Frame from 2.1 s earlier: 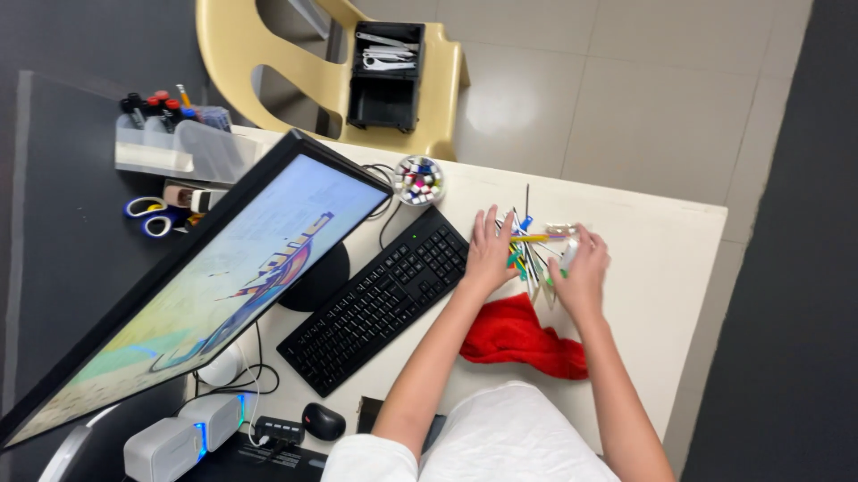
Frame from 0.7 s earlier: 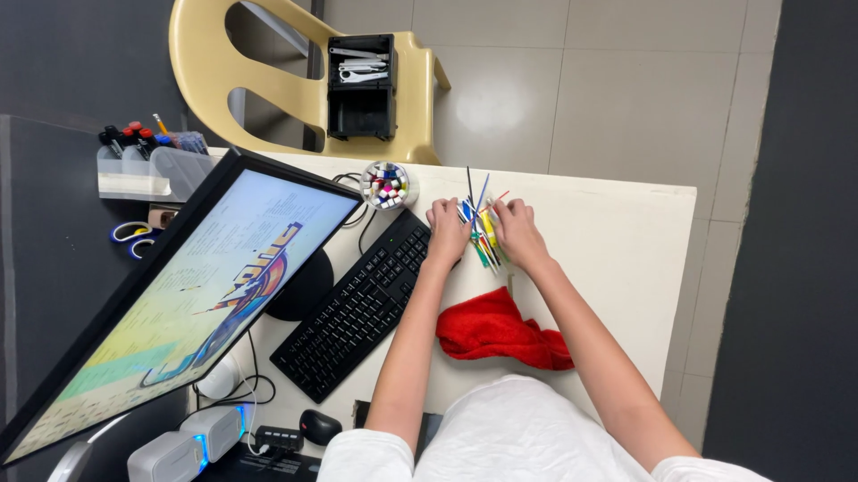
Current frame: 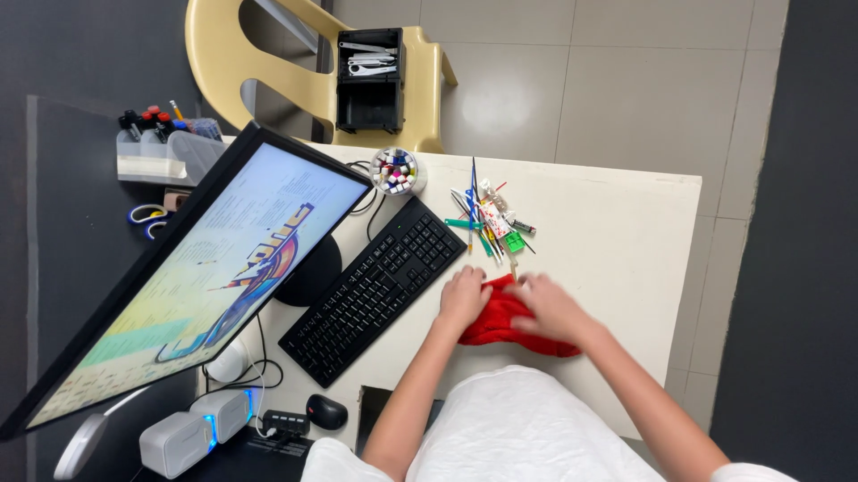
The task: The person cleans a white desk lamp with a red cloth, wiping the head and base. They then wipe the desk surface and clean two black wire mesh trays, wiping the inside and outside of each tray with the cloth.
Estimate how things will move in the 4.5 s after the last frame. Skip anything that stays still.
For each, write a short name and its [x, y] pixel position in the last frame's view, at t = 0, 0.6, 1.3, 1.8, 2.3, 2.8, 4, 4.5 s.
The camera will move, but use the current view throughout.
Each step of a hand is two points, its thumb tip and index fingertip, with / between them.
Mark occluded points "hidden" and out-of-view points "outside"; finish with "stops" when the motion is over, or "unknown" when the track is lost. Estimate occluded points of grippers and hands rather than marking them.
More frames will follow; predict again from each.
red cloth: [509, 319] [510, 315] [588, 278] [600, 271] [600, 257] stops
left hand: [488, 285]/[483, 275] [483, 323]/[475, 309] [559, 346]/[547, 305] [520, 367]/[514, 346] [469, 414]/[456, 390] outside outside outside
right hand: [516, 324]/[507, 291] [523, 316]/[506, 304] [617, 284]/[612, 267] [566, 295]/[580, 257] [468, 437]/[447, 418] outside outside outside

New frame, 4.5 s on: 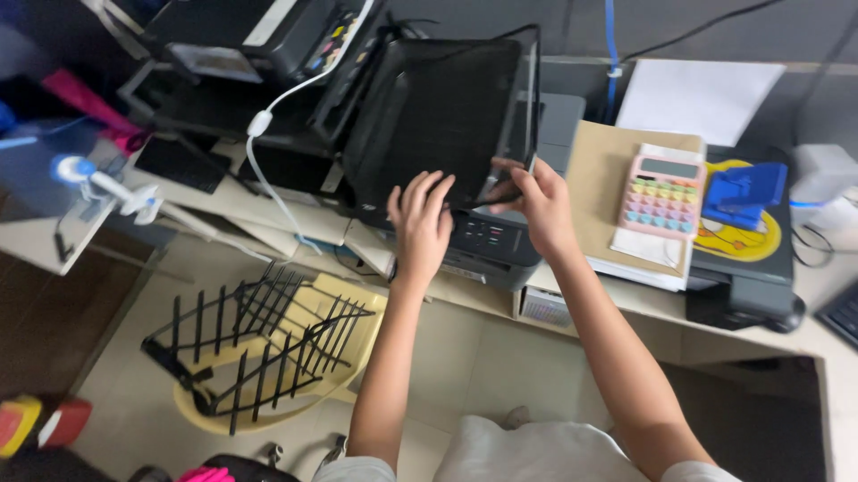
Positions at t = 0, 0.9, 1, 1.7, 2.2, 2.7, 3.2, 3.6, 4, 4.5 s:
black wire mesh tray: [445, 120] [758, 387] [791, 440] [837, 475] [838, 478] [821, 468] [826, 473] [836, 470] [834, 473] outside
left hand: [445, 209]/[447, 178] outside outside outside outside outside outside outside outside outside
right hand: [519, 170]/[501, 157] outside outside outside outside outside outside outside outside outside

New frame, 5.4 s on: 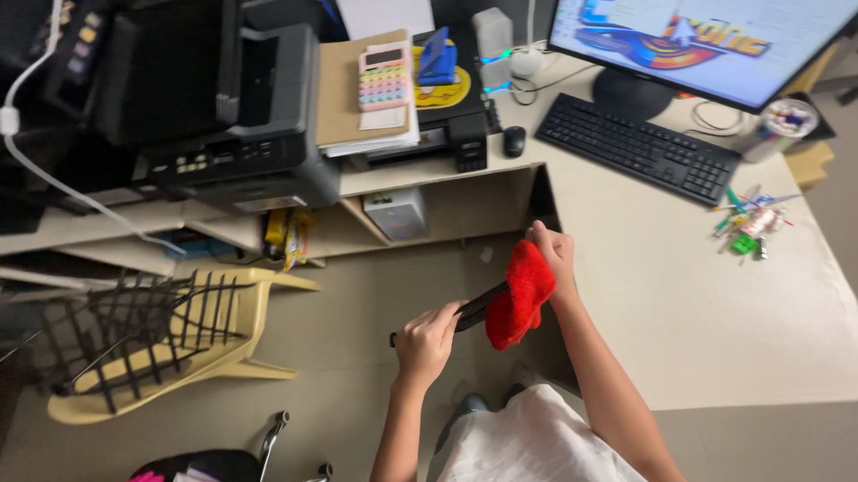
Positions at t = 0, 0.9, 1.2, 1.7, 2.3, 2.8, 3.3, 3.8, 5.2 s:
red cloth: [520, 293] [391, 338] [400, 331] [366, 332] [356, 329] [442, 272] [385, 321] [383, 345] [460, 281]
black wire mesh tray: [472, 311] [406, 328] [368, 329] [389, 301] [346, 312] [348, 317] [346, 342] [361, 328] [387, 333]
left hand: [456, 311]/[459, 299] [371, 351]/[372, 348] [350, 357]/[348, 346] [355, 348]/[348, 347] [322, 350]/[322, 340] [294, 379]/[297, 365] [356, 334]/[341, 317] [354, 351]/[332, 362] [366, 367]/[343, 369]
right hand: [541, 222]/[539, 255] [359, 359]/[360, 336] [390, 277]/[391, 277] [298, 381]/[300, 362] [335, 281]/[341, 277] [434, 231]/[437, 241] [330, 316]/[337, 307] [371, 311]/[365, 299] [456, 249]/[452, 260]

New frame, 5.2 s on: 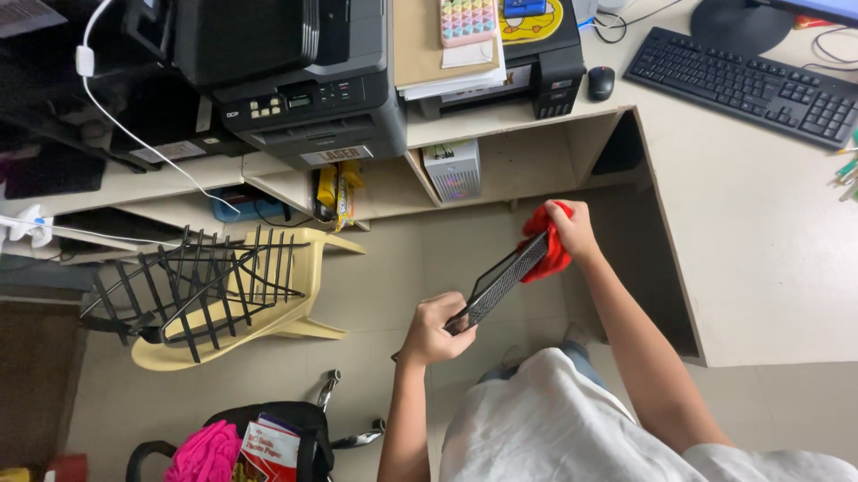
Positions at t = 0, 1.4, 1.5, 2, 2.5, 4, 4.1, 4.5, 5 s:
red cloth: [548, 241] [521, 269] [549, 257] [580, 195] [572, 191] [525, 217] [522, 214] [524, 185] [578, 214]
black wire mesh tray: [493, 288] [501, 259] [497, 272] [482, 260] [492, 259] [509, 271] [495, 253] [478, 217] [502, 257]
left hand: [470, 323]/[448, 324] [479, 314]/[474, 297] [474, 322]/[469, 305] [435, 302]/[431, 290] [425, 285]/[459, 261] [409, 240]/[440, 229] [391, 228]/[430, 212] [376, 203]/[413, 175] [399, 250]/[440, 228]
right hand: [548, 206]/[540, 219] [518, 209]/[518, 213] [548, 178]/[547, 183] [587, 145]/[578, 151] [580, 173]/[563, 171] [454, 284]/[443, 261] [461, 322]/[454, 306] [446, 282]/[427, 245] [550, 152]/[547, 137]

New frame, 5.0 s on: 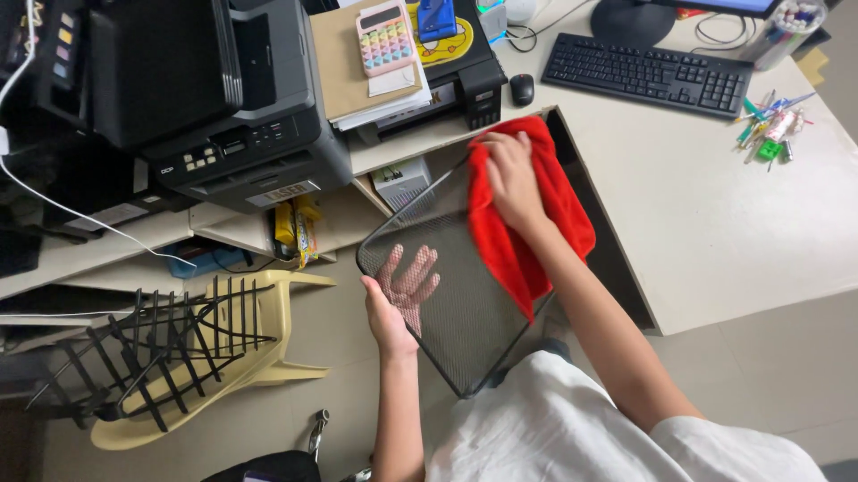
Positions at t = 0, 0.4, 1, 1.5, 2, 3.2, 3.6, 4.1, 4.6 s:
red cloth: [527, 214] [543, 226] [554, 207] [476, 213] [519, 191] [558, 208] [560, 203] [545, 227] [520, 194]
black wire mesh tray: [463, 268] [464, 267] [463, 238] [454, 186] [459, 230] [448, 206] [460, 168] [468, 220] [491, 208]
left hand: [360, 279]/[398, 250] [363, 285]/[398, 257] [389, 274]/[417, 233] [372, 243]/[421, 220] [382, 255]/[399, 218] [350, 272]/[362, 242] [380, 225]/[429, 210] [376, 265]/[419, 223] [422, 258]/[432, 235]
right hand: [490, 160]/[485, 146] [545, 153]/[544, 159] [572, 162]/[560, 162] [422, 328]/[392, 293] [464, 237]/[460, 191] [556, 147]/[546, 139] [528, 219]/[542, 213] [534, 310]/[531, 309] [496, 260]/[487, 212]

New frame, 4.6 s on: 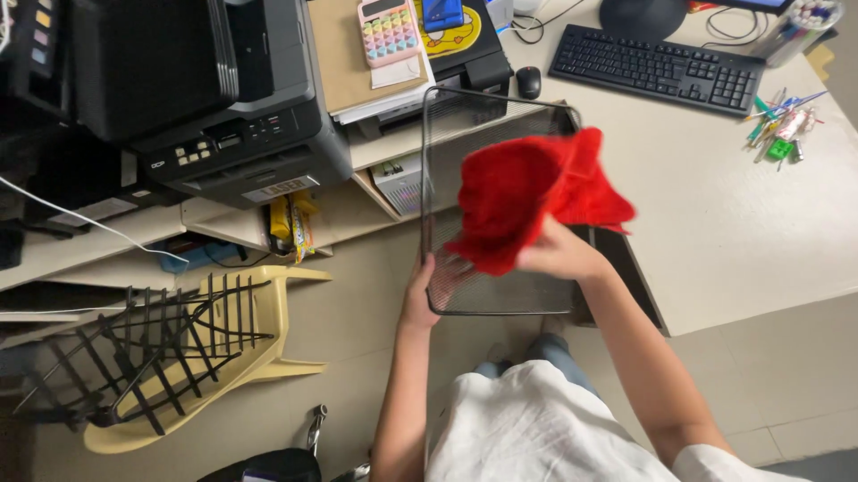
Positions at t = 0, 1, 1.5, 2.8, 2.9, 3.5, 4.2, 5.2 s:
red cloth: [534, 194] [559, 195] [545, 207] [541, 161] [517, 161] [563, 137] [573, 144] [550, 187]
black wire mesh tray: [501, 208] [555, 215] [542, 212] [540, 234] [526, 229] [504, 219] [503, 215] [492, 221]
left hand: [431, 259]/[440, 234] [468, 262]/[475, 238] [457, 260]/[475, 239] [471, 253]/[464, 208] [464, 224]/[465, 194] [455, 239]/[445, 200] [453, 256]/[442, 212] [415, 236]/[427, 207]
right hand: [509, 261]/[499, 212] [477, 198]/[478, 169] [457, 209]/[459, 179] [491, 128]/[501, 120] [474, 140]/[476, 127] [519, 153]/[524, 123] [541, 166]/[544, 132] [503, 204]/[509, 163]

